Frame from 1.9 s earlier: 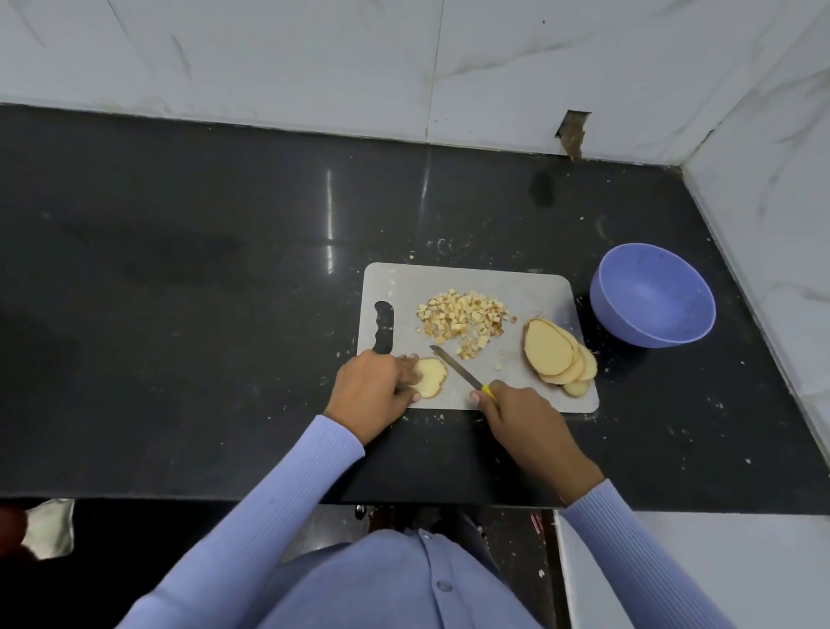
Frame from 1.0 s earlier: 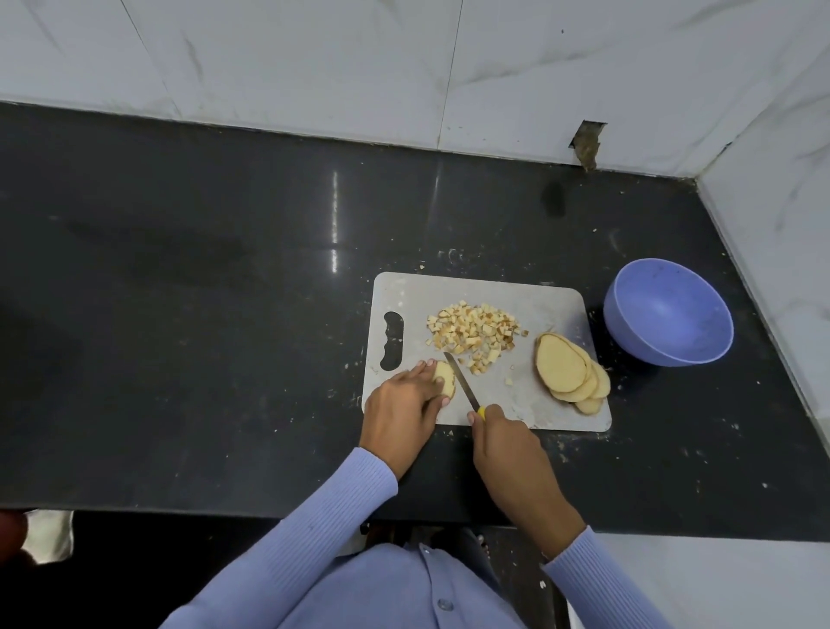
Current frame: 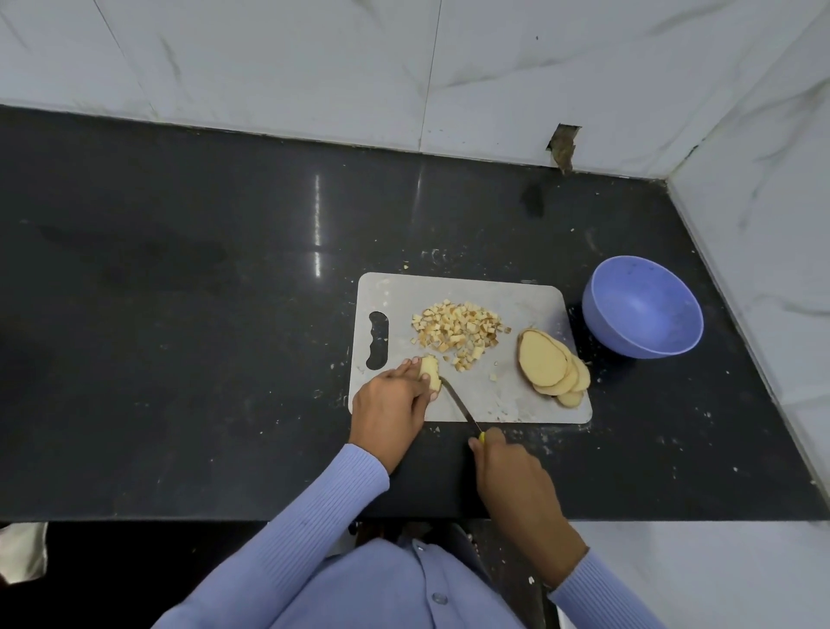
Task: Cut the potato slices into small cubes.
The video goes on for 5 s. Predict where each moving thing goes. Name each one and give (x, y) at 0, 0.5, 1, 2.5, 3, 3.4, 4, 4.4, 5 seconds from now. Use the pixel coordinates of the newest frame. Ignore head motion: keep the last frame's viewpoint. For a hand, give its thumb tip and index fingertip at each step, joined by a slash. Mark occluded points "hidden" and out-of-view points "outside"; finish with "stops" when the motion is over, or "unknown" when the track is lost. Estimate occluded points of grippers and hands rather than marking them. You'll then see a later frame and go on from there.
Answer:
yellow-handled knife: (469, 419) (449, 394) (464, 424) (469, 384) (438, 384) (465, 419) (463, 407) (437, 391) (465, 432)
right hand: (473, 432)/(483, 448) (449, 402)/(459, 419) (465, 437)/(477, 453) (468, 395)/(480, 413) (440, 396)/(452, 405) (469, 434)/(483, 451) (464, 419)/(476, 441) (440, 399)/(452, 414) (469, 447)/(483, 462)

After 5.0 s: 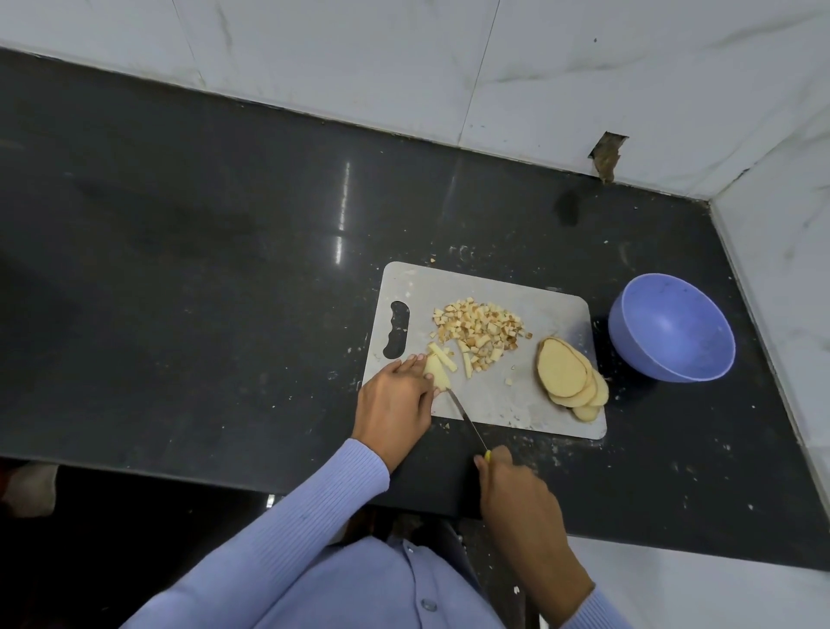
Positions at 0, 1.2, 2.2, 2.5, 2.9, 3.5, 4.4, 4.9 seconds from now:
yellow-handled knife: (475, 432) (453, 378) (457, 379) (448, 378) (470, 423) (448, 383) (470, 401) (462, 378)
left hand: (429, 394)/(429, 394) (427, 394)/(426, 387) (427, 382)/(426, 380) (427, 382)/(425, 381) (428, 381)/(428, 374) (426, 386)/(425, 379) stops
right hand: (478, 448)/(490, 465) (455, 385)/(466, 401) (458, 391)/(466, 412) (446, 386)/(458, 399) (472, 437)/(483, 455) (449, 392)/(459, 407) (471, 409)/(480, 432) (464, 388)/(475, 403)

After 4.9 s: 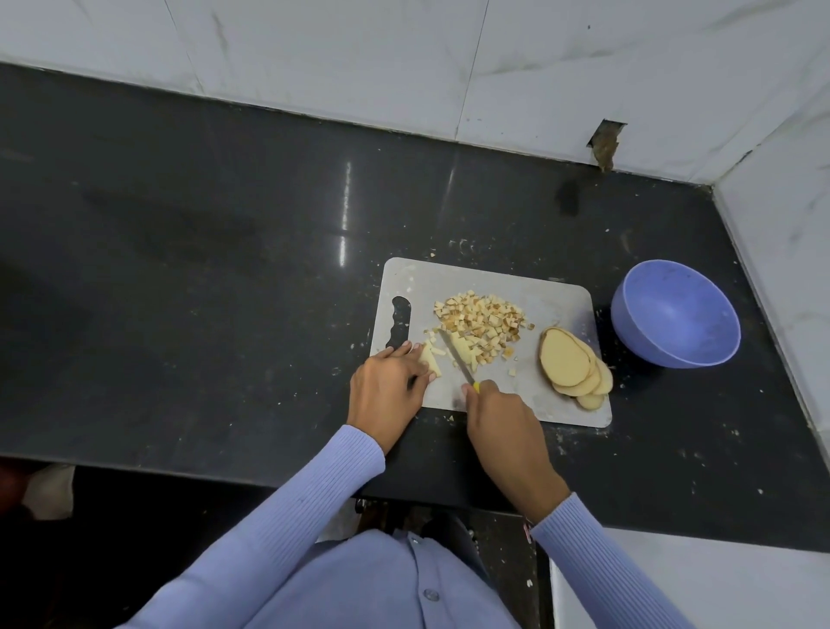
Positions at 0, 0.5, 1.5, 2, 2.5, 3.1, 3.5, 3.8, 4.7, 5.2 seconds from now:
yellow-handled knife: (464, 370) (456, 381) (468, 413) (441, 382) (455, 416) (438, 387) (439, 397) (458, 424) (506, 329) (478, 299)
pile of diced potato: (481, 326) (481, 326) (481, 326) (481, 326) (481, 326) (481, 326) (481, 326) (481, 326) (474, 328) (462, 321)
left hand: (431, 377)/(427, 378) (429, 377)/(427, 376) (428, 371)/(422, 372) (414, 376)/(411, 365) (414, 370)/(411, 367) (409, 371)/(406, 368) (410, 362)/(408, 372) (411, 368)/(407, 371) (431, 348)/(443, 341) (428, 362)/(437, 341)
right hand: (467, 379)/(478, 395) (460, 390)/(470, 406) (471, 422)/(480, 440) (443, 388)/(453, 407) (455, 428)/(465, 440) (440, 394)/(449, 413) (441, 408)/(450, 420) (459, 436)/(472, 455) (456, 369)/(499, 365) (466, 339)/(484, 325)

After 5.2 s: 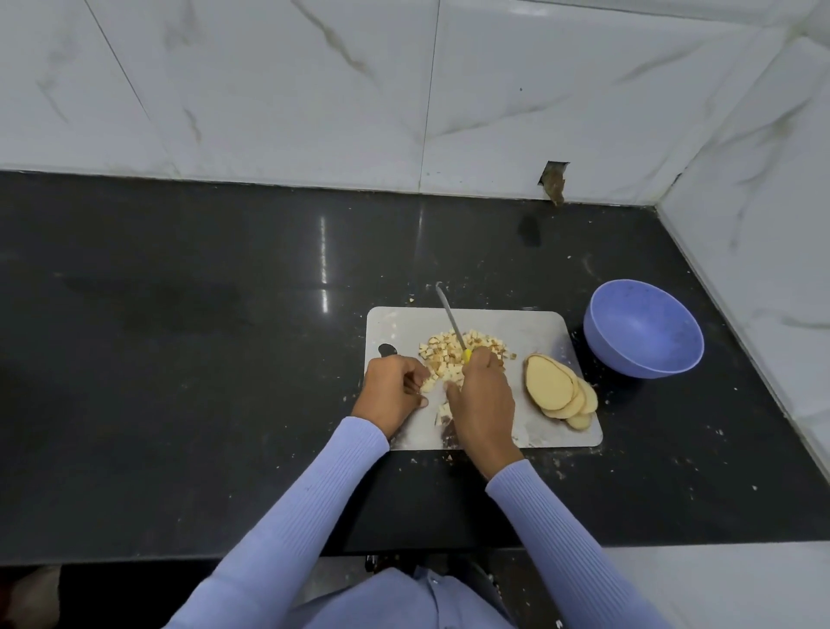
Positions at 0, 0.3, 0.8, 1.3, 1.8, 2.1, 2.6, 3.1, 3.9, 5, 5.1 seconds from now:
yellow-handled knife: (459, 337) (498, 312) (530, 327) (506, 335) (519, 314) (529, 308) (545, 310) (601, 314) (585, 351) (571, 356) (567, 350)
large oval potato slice: (549, 383) (549, 383) (549, 383) (549, 383) (549, 383) (549, 383) (549, 383) (577, 374) (584, 371) (576, 382) (575, 383)
pile of diced potato: (447, 359) (461, 361) (466, 361) (466, 355) (469, 356) (477, 357) (482, 355) (465, 350) stops
left hand: (420, 404)/(426, 381) (444, 372)/(446, 364) (455, 418)/(458, 397) (452, 406)/(451, 387) (463, 390)/(461, 382) (466, 377)/(467, 366) (463, 371)/(463, 365) (549, 396)/(544, 350) (561, 402)/(542, 352) (541, 402)/(532, 355) (540, 404)/(532, 356)
right hand: (453, 377)/(469, 361) (487, 342)/(491, 343) (491, 363)/(513, 358) (483, 372)/(499, 362) (484, 358)/(511, 349) (511, 347)/(517, 342) (517, 349)/(531, 350) (572, 336)/(586, 357) (564, 384)/(586, 375) (550, 411)/(577, 377) (547, 407)/(571, 369)

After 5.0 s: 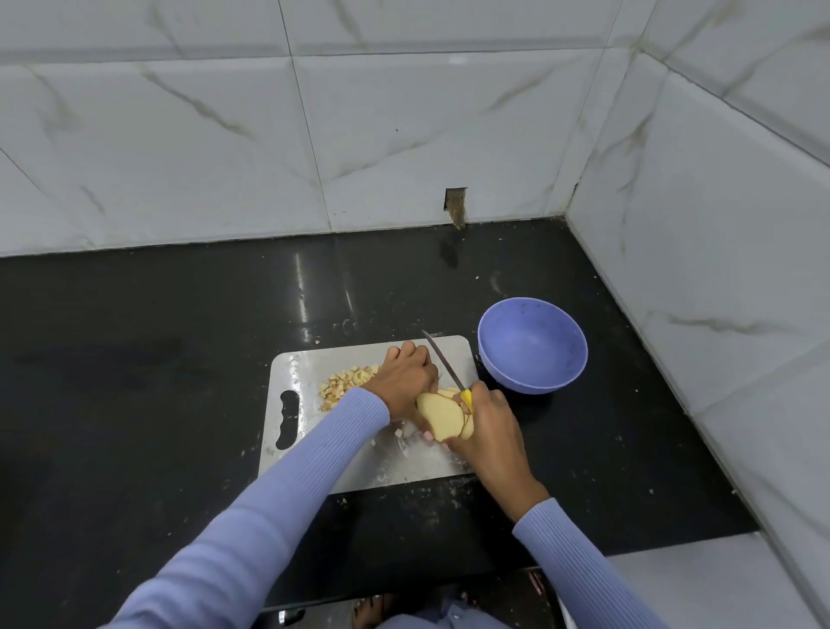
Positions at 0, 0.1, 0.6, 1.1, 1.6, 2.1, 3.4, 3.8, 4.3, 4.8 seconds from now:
yellow-handled knife: (459, 383) (456, 377) (468, 369) (362, 402) (357, 417) (342, 455) (335, 458) (361, 499) (362, 487) (329, 456)
large oval potato slice: (440, 415) (439, 416) (433, 425) (290, 464) (282, 467) (285, 466) (269, 469) (277, 465) stops
left hand: (438, 431)/(432, 383) (436, 433)/(431, 384) (432, 411)/(428, 400) (310, 425)/(317, 412) (335, 490)/(315, 466) (331, 492)/(317, 468) (326, 478)/(318, 455) (328, 497)/(316, 478) (326, 495)/(313, 479) (319, 488)/(314, 470)
right hand: (443, 439)/(465, 403) (441, 436)/(461, 395) (439, 421)/(457, 402) (338, 454)/(351, 440) (350, 429)/(365, 445) (342, 464)/(360, 469) (332, 469)/(352, 476) (363, 519)/(380, 531) (363, 501)/(379, 523) (325, 466)/(345, 468)

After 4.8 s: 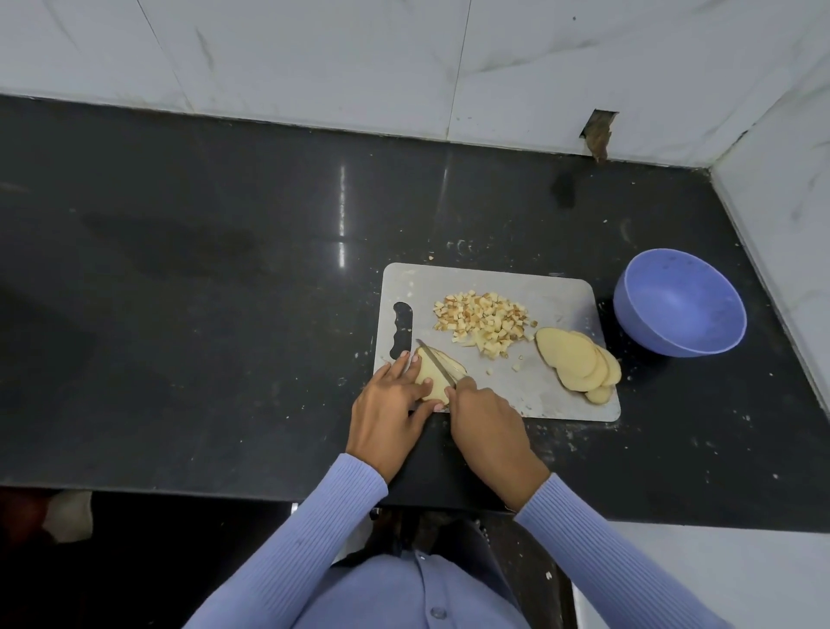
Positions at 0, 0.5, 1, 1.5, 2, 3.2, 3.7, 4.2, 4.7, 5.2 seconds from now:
yellow-handled knife: (447, 376) (485, 421) (451, 383) (460, 406) (484, 439) (442, 378) (478, 437) (485, 430) (452, 383) (461, 380)
right hand: (447, 385)/(460, 391) (489, 436)/(503, 456) (451, 390)/(462, 405) (461, 417)/(474, 434) (488, 452)/(502, 472) (445, 381)/(455, 397) (480, 447)/(494, 470) (489, 440)/(501, 465) (455, 386)/(463, 405) (465, 385)/(475, 405)

